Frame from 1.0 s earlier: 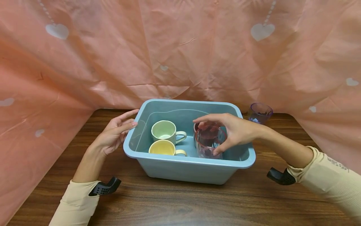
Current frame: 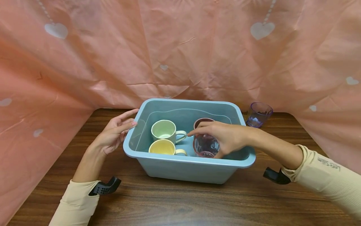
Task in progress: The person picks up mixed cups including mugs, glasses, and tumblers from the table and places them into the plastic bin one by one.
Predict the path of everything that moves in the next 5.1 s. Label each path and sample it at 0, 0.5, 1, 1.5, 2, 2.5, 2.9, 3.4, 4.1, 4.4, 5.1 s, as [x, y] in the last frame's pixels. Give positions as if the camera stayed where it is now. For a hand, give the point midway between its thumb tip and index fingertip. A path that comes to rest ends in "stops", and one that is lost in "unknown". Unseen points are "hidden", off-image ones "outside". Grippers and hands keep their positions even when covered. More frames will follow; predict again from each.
right hand: [202, 148] [204, 150] [204, 148] [204, 144] [211, 131] [220, 119] [226, 112] [233, 104] [242, 103] [245, 106] [249, 111]

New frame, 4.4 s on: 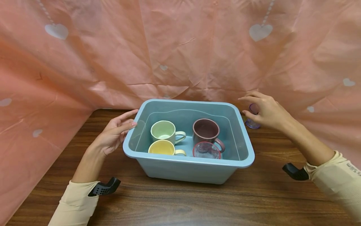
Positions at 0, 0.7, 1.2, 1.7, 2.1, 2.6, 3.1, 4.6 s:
right hand: [244, 106] [248, 112] [248, 114] [250, 113] [253, 113] [256, 113] [257, 111] [263, 105]

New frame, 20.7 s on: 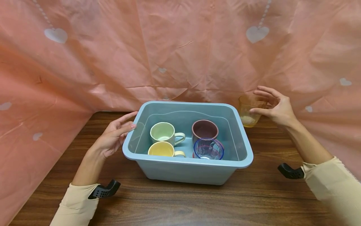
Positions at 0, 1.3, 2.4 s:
right hand: [257, 99] [266, 94] unknown

